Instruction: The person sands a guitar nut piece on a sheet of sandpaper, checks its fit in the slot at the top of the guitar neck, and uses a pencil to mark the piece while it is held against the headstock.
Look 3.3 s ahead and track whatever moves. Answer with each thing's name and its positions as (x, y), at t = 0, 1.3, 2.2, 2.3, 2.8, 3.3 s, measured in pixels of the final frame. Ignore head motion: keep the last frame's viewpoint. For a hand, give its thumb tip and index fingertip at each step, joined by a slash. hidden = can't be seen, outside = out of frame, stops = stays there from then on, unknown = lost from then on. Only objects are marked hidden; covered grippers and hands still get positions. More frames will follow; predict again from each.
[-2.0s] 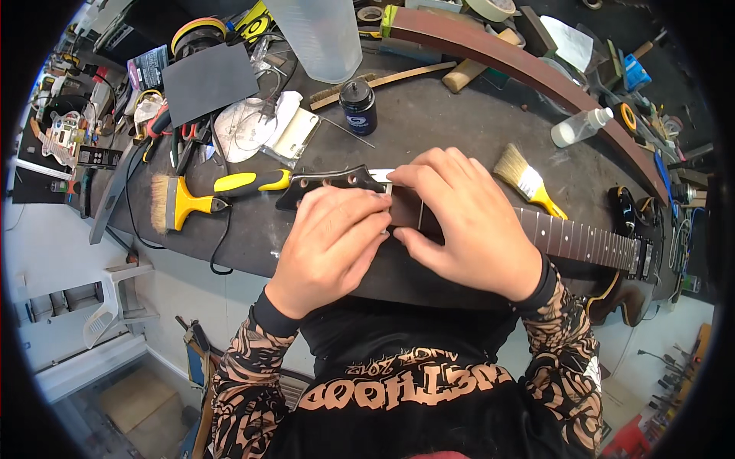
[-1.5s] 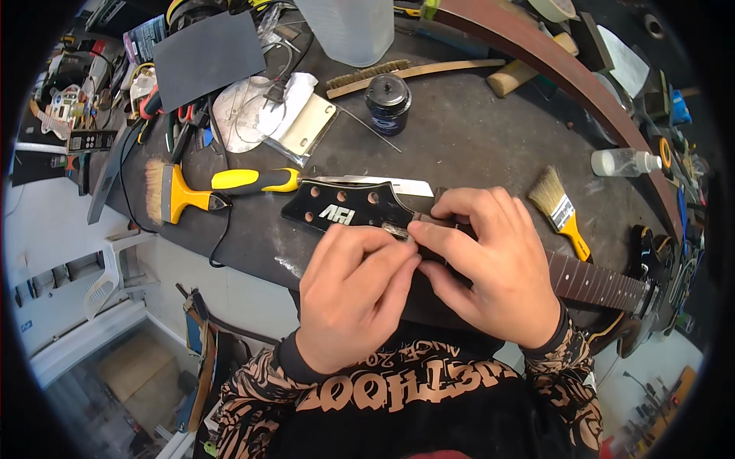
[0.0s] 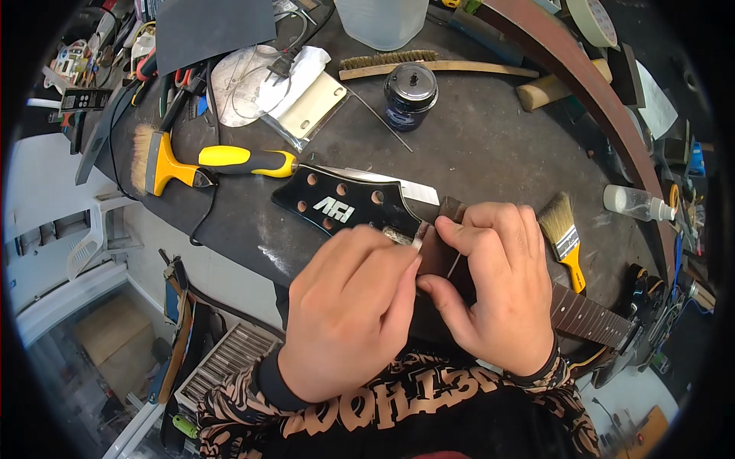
black electric guitar: (568, 310) (571, 307) (575, 326) (574, 328) (575, 331) (585, 326)
white guitar nut: (419, 239) (430, 218) (433, 219) (431, 218) (423, 215) (412, 210)
left hand: (406, 258)/(411, 253) (409, 245)/(419, 235) (415, 223)/(415, 222) (415, 217)/(415, 217) (402, 239)/(418, 227) (385, 228)/(411, 217)
right hand: (437, 279)/(449, 227) (436, 284)/(446, 225) (444, 263)/(450, 205) (448, 249)/(443, 201) (449, 213)/(438, 193) (523, 315)/(523, 325)

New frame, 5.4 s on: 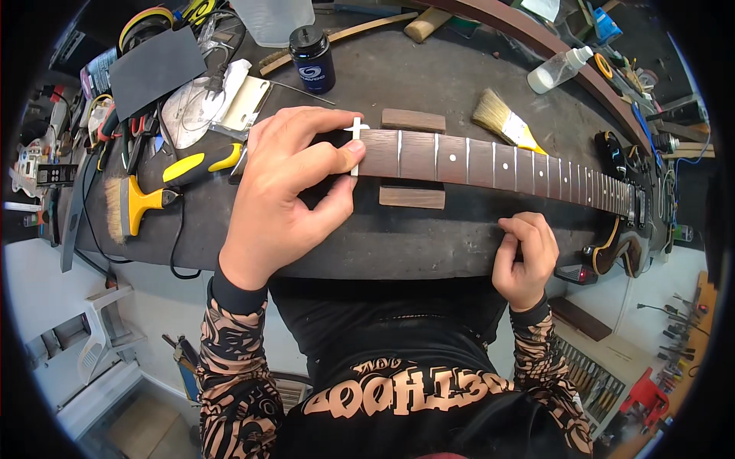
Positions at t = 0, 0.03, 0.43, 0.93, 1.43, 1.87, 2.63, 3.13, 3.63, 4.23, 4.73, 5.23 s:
black electric guitar: (534, 173) (534, 174) (522, 178) (551, 185) (576, 180) (581, 164) (605, 168) stops
white guitar nut: (356, 146) (356, 145) (346, 149) (323, 154) (315, 133) hidden hidden hidden hidden hidden hidden hidden
left hand: (336, 180)/(349, 158) (337, 180)/(350, 158) (329, 185)/(346, 158) (316, 187)/(317, 176) (305, 168)/(309, 152) (301, 151)/(308, 112) (282, 122)/(284, 100) (267, 117)/(278, 93) (246, 97)/(255, 80) (243, 104)/(241, 90) (274, 92)/(270, 79) (282, 90)/(276, 82)
right hand: (513, 237)/(507, 221) (513, 237)/(507, 222) (510, 239)/(505, 224) (485, 243)/(489, 228) (475, 237)/(484, 222) (515, 290)/(521, 282) (583, 371)/(583, 378) (602, 380)/(603, 379) (587, 394)/(587, 391) (604, 388)/(602, 385) (591, 404)/(590, 400) (600, 395)/(596, 386)

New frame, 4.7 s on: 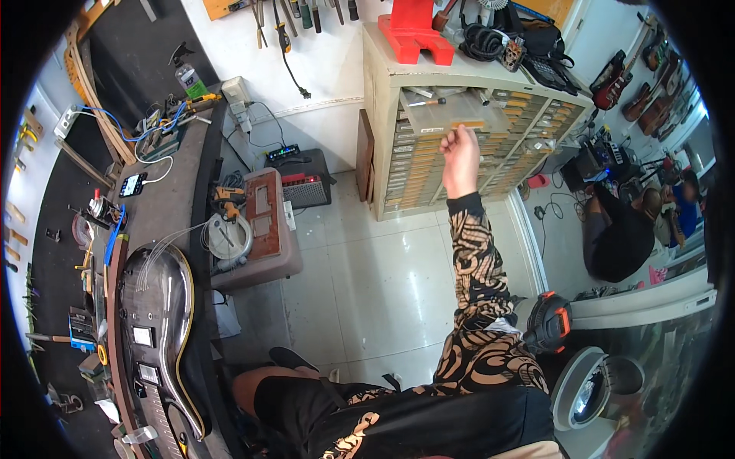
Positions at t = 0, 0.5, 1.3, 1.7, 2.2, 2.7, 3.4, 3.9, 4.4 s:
clear drawer of pencils and hammer: (512, 104) (512, 104) (512, 104) (512, 104) (512, 104) (512, 104) (512, 104) (512, 104) (520, 121)
clear drawer of metal tools: (448, 111) (438, 100) (427, 90) stops
clear drawer of colourful items: (423, 115) (423, 115) (431, 124) (445, 144) (423, 115) (419, 110) stops
left hand: outside outside outside outside outside outside outside (307, 353)/(290, 334) (432, 288)/(433, 274)
right hand: (459, 124)/(453, 129) (445, 101)/(433, 115) (442, 128)/(436, 132) (463, 167)/(456, 172) (429, 111)/(429, 125) (371, 364)/(373, 368) (438, 320)/(444, 324) (501, 112)/(494, 112) (518, 136)/(514, 138)

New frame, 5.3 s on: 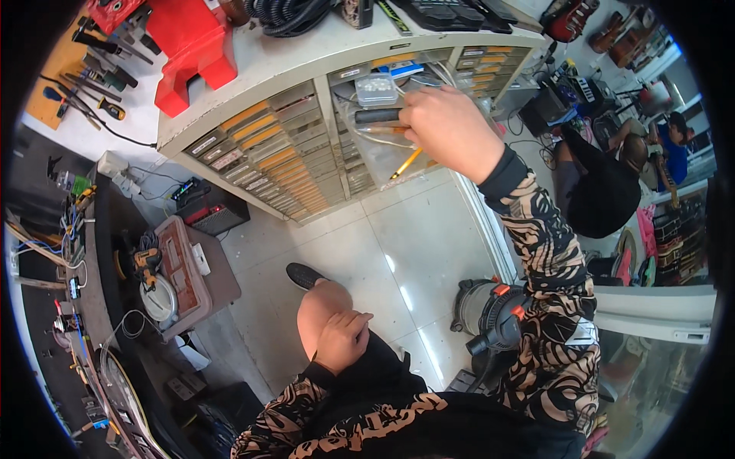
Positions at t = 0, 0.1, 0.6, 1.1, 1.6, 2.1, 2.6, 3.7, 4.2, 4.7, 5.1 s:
orange pencil: (396, 131) (395, 129) (493, 61) (520, 152) (487, 171) (458, 121) (272, 354) outside (228, 415) (94, 384) (70, 341)
clear drawer of pencils and hammer: (404, 132) (404, 132) (404, 132) (404, 132) (418, 119) (402, 108) (213, 411) (213, 411) hidden hidden hidden
left hand: (365, 325)/(369, 317) (364, 326)/(368, 316) (367, 327)/(372, 318) (368, 326)/(373, 318) (369, 327)/(374, 317) (374, 321)/(378, 316) (262, 360)/(259, 350) outside (244, 427)/(218, 405) (112, 418)/(87, 370) (77, 362)/(68, 331)
right hand: (413, 132)/(416, 125) (412, 130)/(415, 123) (491, 68)/(475, 63) (497, 177)/(493, 169) (432, 174)/(465, 165) (412, 140)/(431, 125) (297, 378)/(258, 379) outside (164, 390)/(160, 378) (56, 265)/(63, 263) (23, 229)/(24, 231)

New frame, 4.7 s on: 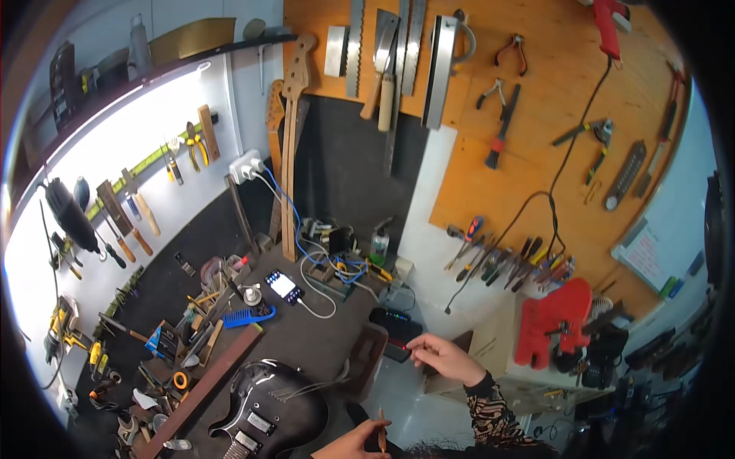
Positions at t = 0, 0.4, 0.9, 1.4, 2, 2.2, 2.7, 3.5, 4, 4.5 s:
orange pencil: (381, 433) (382, 397) (281, 413) hidden hidden hidden hidden hidden hidden hidden
left hand: (387, 458)/(391, 425) (388, 416)/(390, 393) (323, 437)/(293, 413) unknown
right hand: (416, 353)/(408, 348) (382, 266)/(375, 263) (243, 350)/(227, 339) unknown

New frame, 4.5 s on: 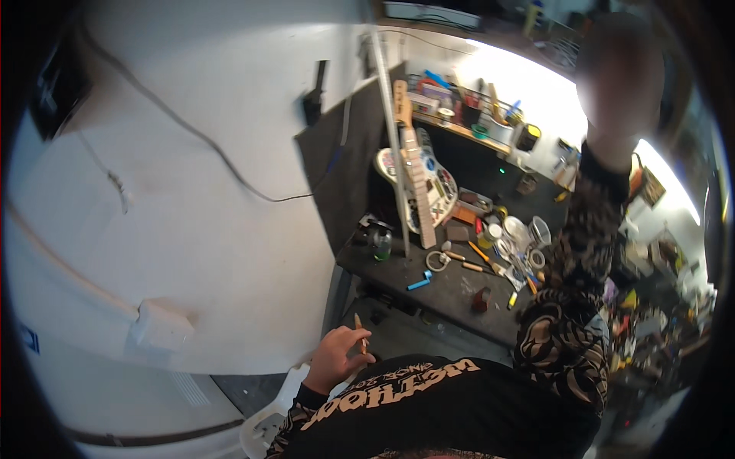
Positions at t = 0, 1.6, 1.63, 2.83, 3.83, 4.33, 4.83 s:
orange pencil: (362, 336) (636, 440) (636, 437) (638, 380) hidden hidden hidden
long steel ruler: hidden (612, 454) (614, 451) (644, 368) hidden hidden hidden
left hand: (375, 358)/(366, 333) (634, 443)/(636, 440) (635, 439)/(636, 436) (639, 382)/(638, 380) unknown
right hand: (647, 47)/(635, 26) (603, 457)/(606, 456) (606, 452)/(609, 451) (628, 399)/(628, 397) unknown

